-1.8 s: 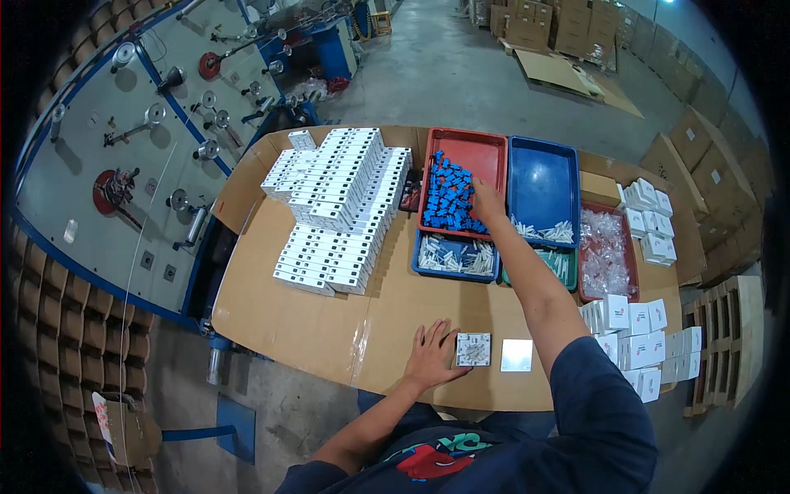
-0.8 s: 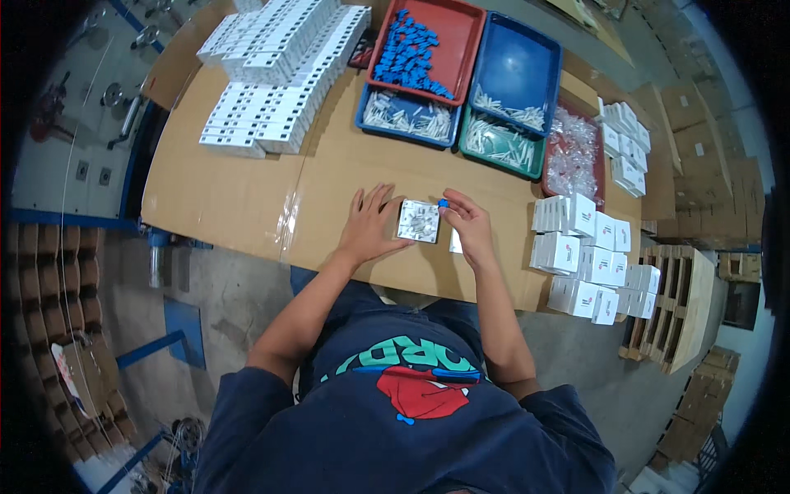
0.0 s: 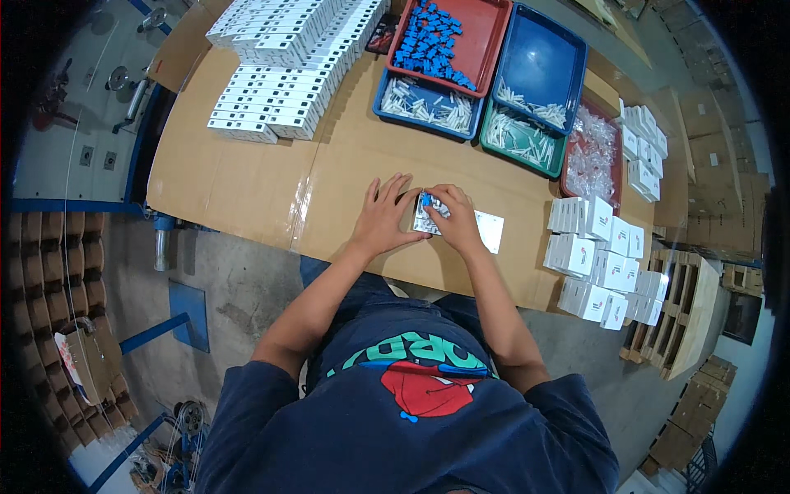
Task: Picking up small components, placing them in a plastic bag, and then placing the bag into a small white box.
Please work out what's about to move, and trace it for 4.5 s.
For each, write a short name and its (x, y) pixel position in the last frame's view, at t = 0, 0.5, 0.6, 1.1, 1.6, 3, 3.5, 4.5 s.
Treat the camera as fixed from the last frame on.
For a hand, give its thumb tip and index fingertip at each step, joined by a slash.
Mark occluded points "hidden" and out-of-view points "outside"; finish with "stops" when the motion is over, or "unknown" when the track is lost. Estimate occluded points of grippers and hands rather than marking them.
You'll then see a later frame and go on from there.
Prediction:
small blue plastic connector: (426, 199) (426, 199) (426, 198) (420, 198) (410, 182) (459, 208) hidden hidden
white plastic box base: (428, 216) (428, 216) (428, 216) (428, 216) (429, 199) (457, 231) (453, 224) (452, 226)
white box lid with logo: (488, 231) (488, 231) (488, 231) (488, 231) (493, 232) (519, 251) (502, 251) (514, 259)
right hand: (430, 209)/(430, 193) (428, 208)/(429, 192) (429, 208)/(429, 193) (441, 217)/(450, 198) (486, 231)/(495, 227) (468, 264)/(502, 203) (453, 266)/(485, 205) (457, 272)/(493, 210)

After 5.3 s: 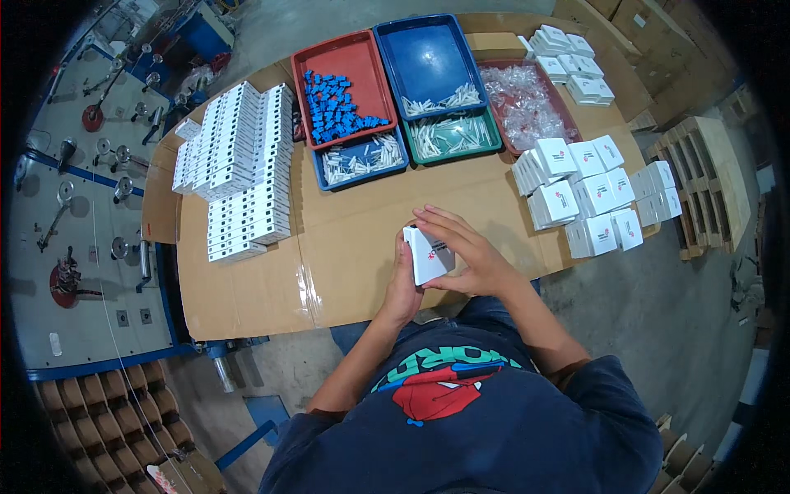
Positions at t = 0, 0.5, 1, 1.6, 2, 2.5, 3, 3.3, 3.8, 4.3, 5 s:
white plastic box base: (410, 251) (406, 248) (405, 248) (424, 226) (436, 239) (437, 244) (430, 240) (421, 234) (418, 229) (432, 220) (297, 197)
white box lid with logo: (432, 254) (431, 254) (429, 253) (430, 244) (438, 252) (438, 256) (431, 252) (426, 242) (424, 232) (438, 215) (296, 192)
left hand: (394, 241)/(416, 223) (393, 240)/(413, 220) (394, 240)/(414, 223) (415, 246)/(416, 223) (421, 264)/(420, 230) (422, 266)/(422, 234) (413, 251)/(416, 230) (409, 241)/(411, 223) (417, 240)/(408, 214) (372, 241)/(383, 231) (361, 259)/(356, 253)
right hand: (430, 286)/(419, 224) (430, 284)/(419, 222) (430, 283)/(416, 224) (432, 264)/(440, 205) (445, 246)/(443, 213) (447, 250)/(447, 229) (441, 254)/(439, 229) (437, 252)/(435, 229) (437, 243)/(447, 218) (442, 234)/(441, 215) (312, 199)/(307, 175)

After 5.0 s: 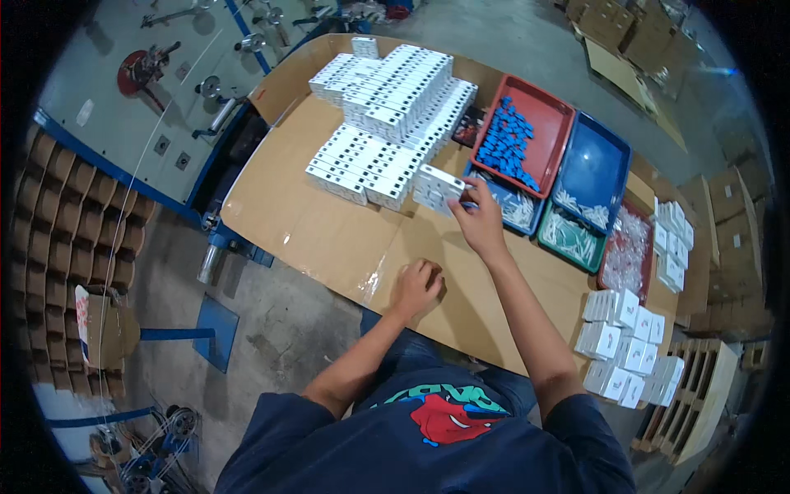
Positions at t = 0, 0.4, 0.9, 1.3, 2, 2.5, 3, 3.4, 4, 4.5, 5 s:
white plastic box base: (439, 191) (347, 106) (348, 121) (349, 118) hidden hidden hidden hidden hidden hidden hidden
white box lid with logo: (442, 186) (346, 108) (348, 124) (349, 121) hidden hidden hidden hidden hidden hidden hidden
white plastic box base: hidden hidden hidden hidden hidden (601, 340) (601, 340) (587, 348) (550, 327) (530, 315) (542, 314)
white box lid with logo: hidden hidden hidden hidden hidden (605, 339) (605, 339) (591, 348) (553, 328) (535, 312) (546, 316)
left hand: (439, 277)/(437, 269) (440, 280)/(436, 273) (442, 282)/(437, 275) (442, 280)/(438, 274) (434, 278)/(431, 270) (427, 276)/(428, 271) (420, 265)/(422, 258) (509, 314)/(510, 307) (541, 349)/(557, 303) (531, 282)/(538, 297) (543, 297)/(549, 309)
right hand: (450, 203)/(461, 182) (359, 114)/(357, 97) (356, 126)/(354, 114) (360, 126)/(356, 112) (397, 194)/(398, 180) (568, 346)/(580, 338) (586, 348)/(597, 343) (575, 367)/(586, 358) (553, 353)/(561, 332) (535, 349)/(567, 308) (526, 332)/(554, 289)

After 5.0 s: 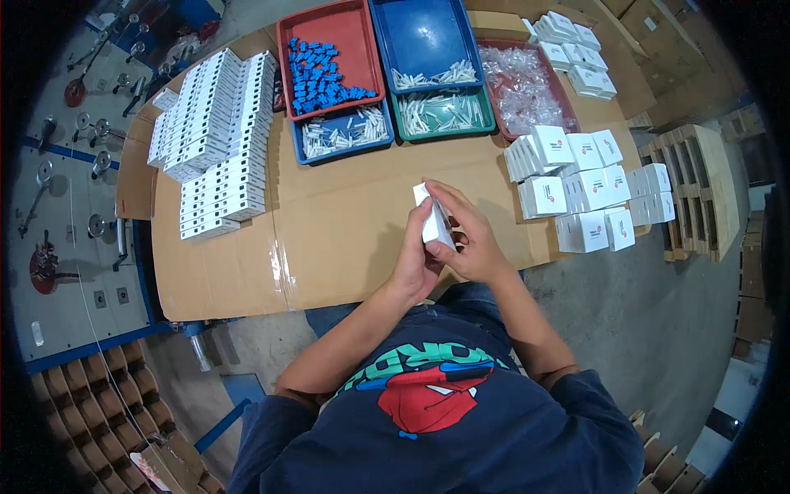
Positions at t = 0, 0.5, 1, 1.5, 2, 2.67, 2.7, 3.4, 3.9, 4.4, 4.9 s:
white plastic box base: (431, 220) (424, 218) (423, 225) (426, 233) (431, 242) (412, 267) (411, 267) (402, 230) (406, 231) (402, 236) (390, 231)
white box lid with logo: (438, 219) (432, 218) (431, 225) (437, 234) (440, 240) (419, 266) (418, 266) (420, 238) (418, 228) (416, 225) (456, 208)
left hand: (422, 200)/(449, 204) (411, 201)/(435, 196) (407, 212)/(436, 208) (413, 220)/(433, 211) (451, 258)/(422, 195) (435, 304)/(409, 223) (435, 305)/(409, 225) (398, 211)/(420, 195) (413, 224)/(398, 189) (409, 231)/(398, 196) (379, 230)/(384, 194)
right hand: (424, 251)/(430, 184) (418, 259)/(421, 180) (423, 262)/(418, 193) (445, 263)/(422, 199) (441, 222)/(425, 196) (424, 248)/(404, 212) (426, 246)/(404, 212) (409, 277)/(409, 189) (412, 262)/(408, 200) (428, 242)/(412, 202) (475, 226)/(448, 192)

